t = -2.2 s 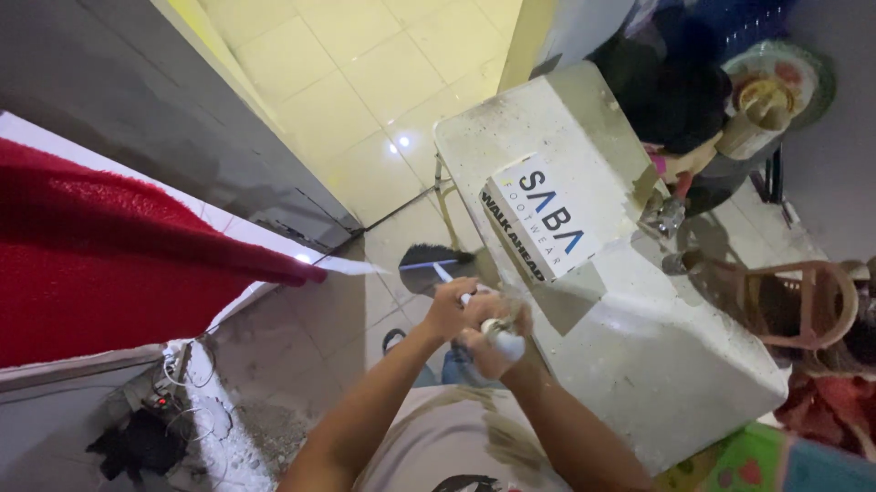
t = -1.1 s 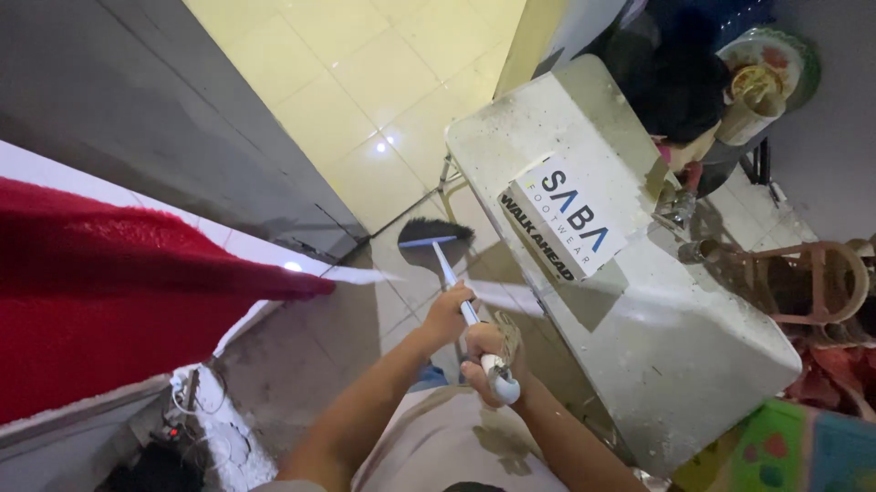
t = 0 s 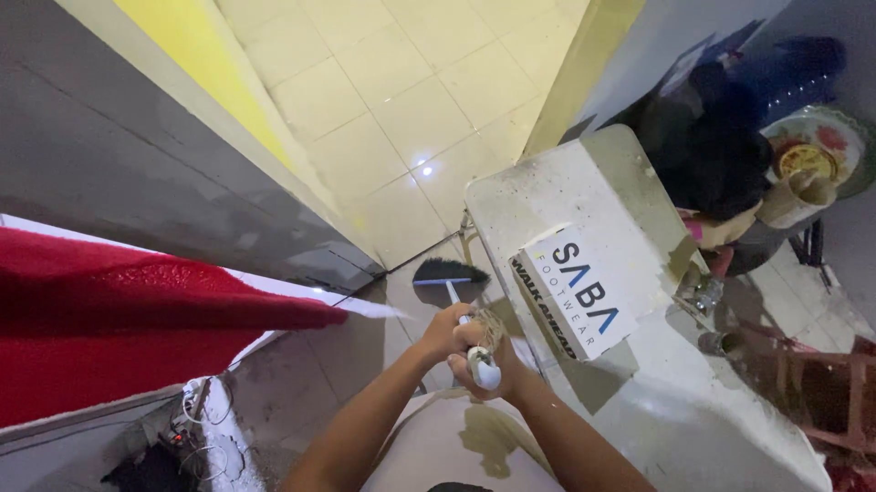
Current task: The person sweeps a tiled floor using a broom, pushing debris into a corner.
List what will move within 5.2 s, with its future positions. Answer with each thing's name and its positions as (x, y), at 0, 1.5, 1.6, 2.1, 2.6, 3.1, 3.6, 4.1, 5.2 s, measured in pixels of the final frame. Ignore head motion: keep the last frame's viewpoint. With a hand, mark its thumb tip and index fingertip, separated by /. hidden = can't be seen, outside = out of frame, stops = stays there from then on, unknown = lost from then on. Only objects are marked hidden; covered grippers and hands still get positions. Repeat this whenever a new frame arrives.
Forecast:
broom with black bristles and white handle: (454, 299) (415, 193) (414, 179) (422, 107) (418, 48) outside outside outside outside
left hand: (481, 340)/(478, 318) (459, 252)/(462, 236) (456, 241)/(460, 225) (457, 175)/(463, 162) (453, 112)/(459, 103) (419, 41)/(424, 30) outside outside outside
right hand: (456, 358)/(472, 357) (447, 199)/(451, 209) (445, 179)/(451, 190) (453, 88)/(461, 92) (448, 22)/(456, 27) outside outside outside outside

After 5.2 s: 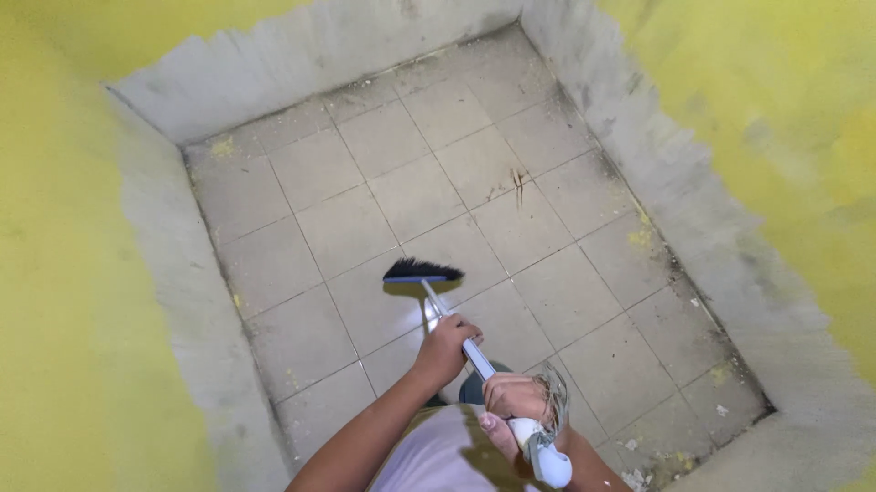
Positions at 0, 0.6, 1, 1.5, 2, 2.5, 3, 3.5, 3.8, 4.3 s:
broom with black bristles and white handle: (442, 309) (436, 173) (421, 111) (362, 40) outside outside outside outside outside outside
left hand: (475, 342)/(478, 337) (464, 219)/(467, 213) (448, 162)/(449, 159) (404, 100)/(405, 97) (385, 43)/(383, 42) (362, 17)/(359, 15) (362, 17)/(359, 15) outside (369, 5)/(366, 5) outside
right hand: (485, 415)/(502, 427) (460, 189)/(475, 189) (454, 121)/(470, 116) (389, 18)/(400, 12) outside outside outside outside outside outside

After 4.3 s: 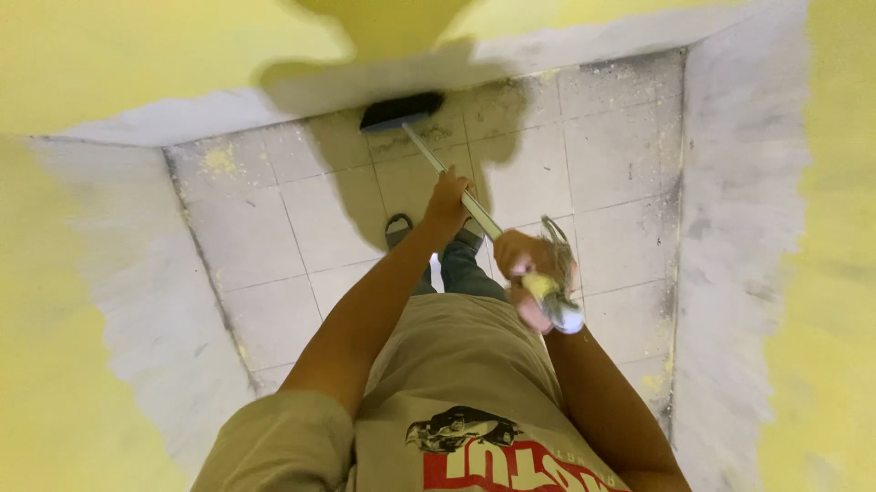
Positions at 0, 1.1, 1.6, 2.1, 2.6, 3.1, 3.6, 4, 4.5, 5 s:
broom with black bristles and white handle: (438, 165) (460, 223) (402, 197) (483, 235) (462, 184) (477, 212) (476, 247) (463, 242) (423, 208) (486, 338)
left hand: (475, 201)/(473, 195) (492, 240)/(489, 238) (431, 212)/(430, 204) (510, 249)/(509, 249) (485, 212)/(484, 209) (507, 241)/(508, 235) (506, 272)/(504, 271) (489, 274)/(499, 261) (458, 233)/(459, 227) (503, 325)/(506, 318)
right hand: (524, 309)/(527, 303) (561, 324)/(560, 328) (517, 287)/(522, 298) (585, 320)/(583, 322) (552, 317)/(549, 315) (556, 395)/(552, 382) (523, 400)/(522, 382) (507, 430)/(504, 405) (512, 353)/(495, 341) (577, 483)/outside

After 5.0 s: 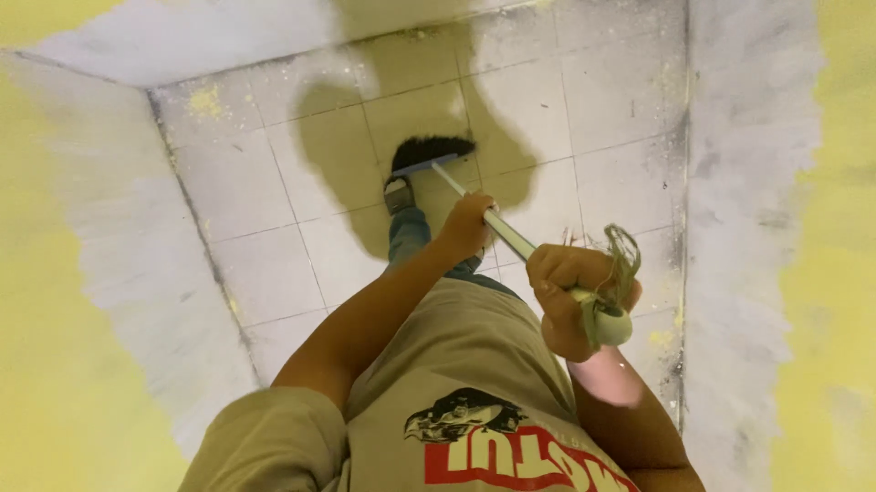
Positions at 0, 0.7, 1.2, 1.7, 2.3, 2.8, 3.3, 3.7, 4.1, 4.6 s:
broom with black bristles and white handle: (460, 191) (437, 210) (470, 278) (477, 181) (489, 283) (444, 202) (468, 313) (526, 389) (487, 342) (501, 446)
left hand: (488, 216)/(492, 207) (459, 221)/(458, 215) (497, 296)/(503, 283) (488, 200)/(490, 193) (514, 309)/(515, 295) (470, 229)/(460, 229) (509, 328)/(505, 327) (548, 383)/(543, 382) (497, 324)/(498, 324) (532, 423)/(530, 422)
right hand: (548, 277)/(565, 296) (491, 339)/(503, 347) (560, 438)/(577, 455) (505, 316)/(512, 326) (594, 442)/(593, 432) (460, 337)/(462, 347) (527, 455)/(534, 467) outside (526, 481)/(540, 485) outside

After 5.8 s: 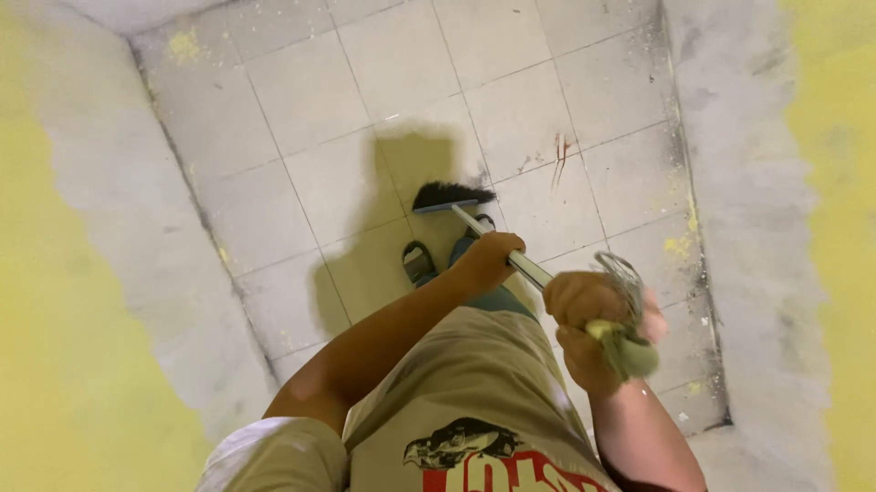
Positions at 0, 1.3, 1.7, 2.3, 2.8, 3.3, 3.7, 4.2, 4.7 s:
broom with black bristles and white handle: (479, 230) (558, 243) (529, 161) (550, 267) (515, 306) (480, 290) (559, 400) (551, 397) (557, 421)
left hand: (518, 261)/(517, 255) (567, 293)/(578, 278) (520, 208)/(524, 192) (558, 287)/(555, 283) (549, 314)/(537, 314) (501, 297)/(500, 297) (583, 397)/(577, 396) (549, 378)/(552, 376) (557, 406)/(561, 401)
right hand: (565, 326)/(583, 330) (691, 369)/(714, 371) (653, 328)/(669, 335) (679, 385)/(694, 394) (591, 476)/(610, 485) (523, 433)/(534, 439) outside outside outside

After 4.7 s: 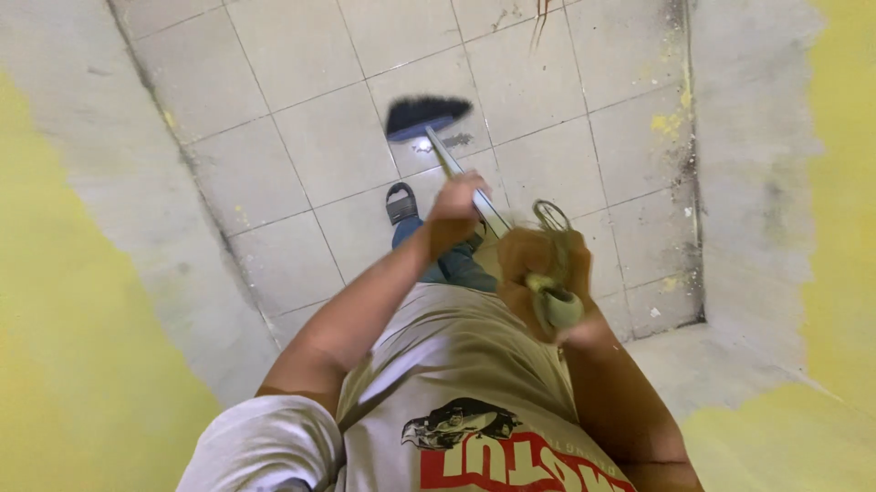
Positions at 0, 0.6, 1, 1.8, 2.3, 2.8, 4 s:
broom with black bristles and white handle: (452, 165) (467, 187) (440, 204) (448, 250) (482, 290) (484, 336) (374, 211)
left hand: (478, 203)/(482, 196) (495, 208)/(500, 206) (467, 224)/(471, 219) (485, 265)/(488, 264) (510, 305)/(515, 304) (498, 327)/(509, 314) (434, 225)/(433, 221)
right hand: (503, 283)/(525, 289) (538, 330)/(553, 339) (471, 327)/(483, 335) (468, 431)/(485, 439) (536, 442)/(557, 451) (524, 458)/(528, 458) (365, 347)/(367, 357)

